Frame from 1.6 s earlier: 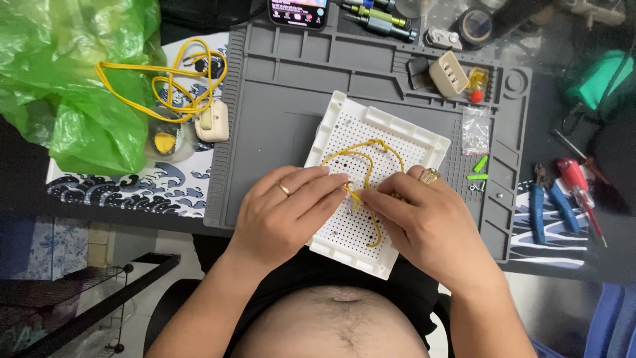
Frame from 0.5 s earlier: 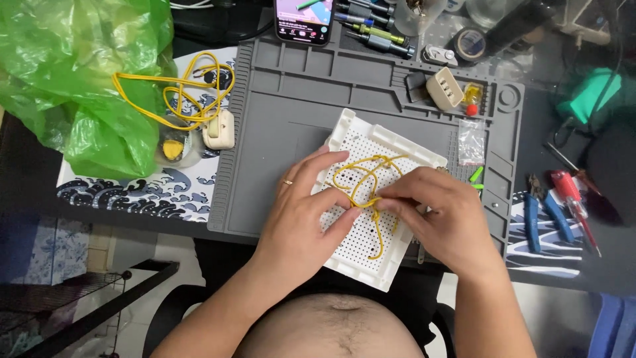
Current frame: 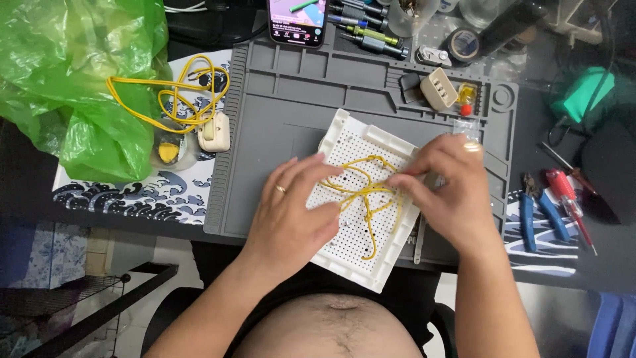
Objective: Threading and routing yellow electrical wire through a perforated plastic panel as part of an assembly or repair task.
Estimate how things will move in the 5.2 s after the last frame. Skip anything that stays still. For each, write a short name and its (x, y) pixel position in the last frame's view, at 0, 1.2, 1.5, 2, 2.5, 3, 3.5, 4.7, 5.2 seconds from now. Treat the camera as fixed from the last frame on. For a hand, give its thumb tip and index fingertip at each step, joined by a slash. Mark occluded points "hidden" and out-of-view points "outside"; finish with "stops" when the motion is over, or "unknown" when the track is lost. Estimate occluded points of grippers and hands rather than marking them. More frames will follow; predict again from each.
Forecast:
yellow panel wire: (365, 194) (370, 191) (369, 189) (369, 190) (366, 190) (365, 193) (359, 177) (357, 173) (357, 180)
left hand: (337, 209)/(329, 216) (327, 211)/(325, 203) (333, 221)/(317, 217) (304, 224)/(309, 218) (287, 236)/(303, 223) (266, 219)/(284, 214) (292, 225)/(293, 224) (279, 238)/(289, 200) (276, 237)/(288, 200)
right hand: (383, 186)/(399, 183) (398, 174)/(417, 183) (402, 168)/(420, 180) (401, 168)/(420, 181) (411, 173)/(417, 166) (438, 191)/(438, 190) (318, 228)/(311, 216) (315, 208)/(316, 202) (322, 239)/(309, 232)

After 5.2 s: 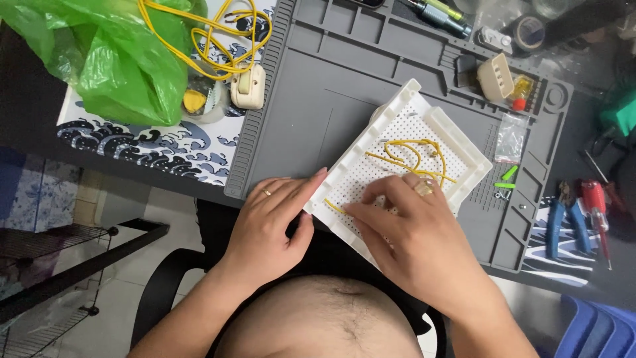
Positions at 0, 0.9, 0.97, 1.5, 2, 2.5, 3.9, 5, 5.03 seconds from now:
white perforated switch panel: (397, 178) (401, 178) (398, 177) (397, 177) (397, 177) (396, 179) (279, 76) (386, 152) (386, 151)
yellow panel wire: (407, 161) (416, 176) (415, 175) (416, 175) (412, 173) (408, 177) hidden hidden hidden
left hand: (302, 211)/(324, 173) (391, 210)/(405, 147) (403, 213)/(416, 149) (413, 250)/(403, 167) (412, 256)/(394, 172) (404, 268)/(413, 192) (203, 109)/(238, 56) (384, 192)/(385, 123) (384, 192)/(386, 124)
right hand: (359, 220)/(346, 210) (413, 209)/(433, 153) (410, 209)/(434, 147) (442, 190)/(448, 150) (430, 201)/(443, 140) (425, 205)/(441, 139) (530, 92)/(524, 72) (518, 92)/(507, 74) (518, 92)/(507, 74)

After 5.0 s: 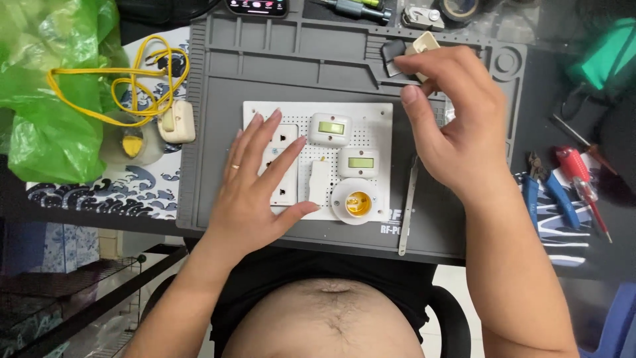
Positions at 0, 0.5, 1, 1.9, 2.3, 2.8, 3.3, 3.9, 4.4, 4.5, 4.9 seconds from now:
left hand: (316, 204)/(301, 137) (326, 220)/(307, 166) (325, 218)/(317, 178) (323, 212)/(320, 178) (324, 211)/(321, 178) (324, 211)/(322, 179) (325, 211)/(323, 178) (323, 209)/(322, 177) stops
right hand: (409, 84)/(399, 66) (361, 136)/(354, 93) (362, 156)/(350, 89) (368, 153)/(352, 93) (359, 154)/(328, 112) (345, 161)/(328, 118) (343, 162)/(342, 132) (335, 167)/(332, 126) (340, 161)/(337, 129) stops

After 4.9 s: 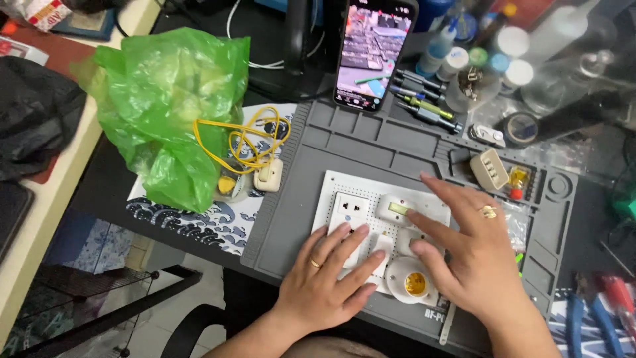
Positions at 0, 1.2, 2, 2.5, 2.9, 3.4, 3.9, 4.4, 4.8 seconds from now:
right hand: (414, 243)/(408, 216) (399, 253)/(390, 215) (412, 247)/(409, 217) (400, 250)/(393, 205) (404, 246)/(395, 206) (408, 240)/(406, 212) (412, 232)/(408, 210) stops

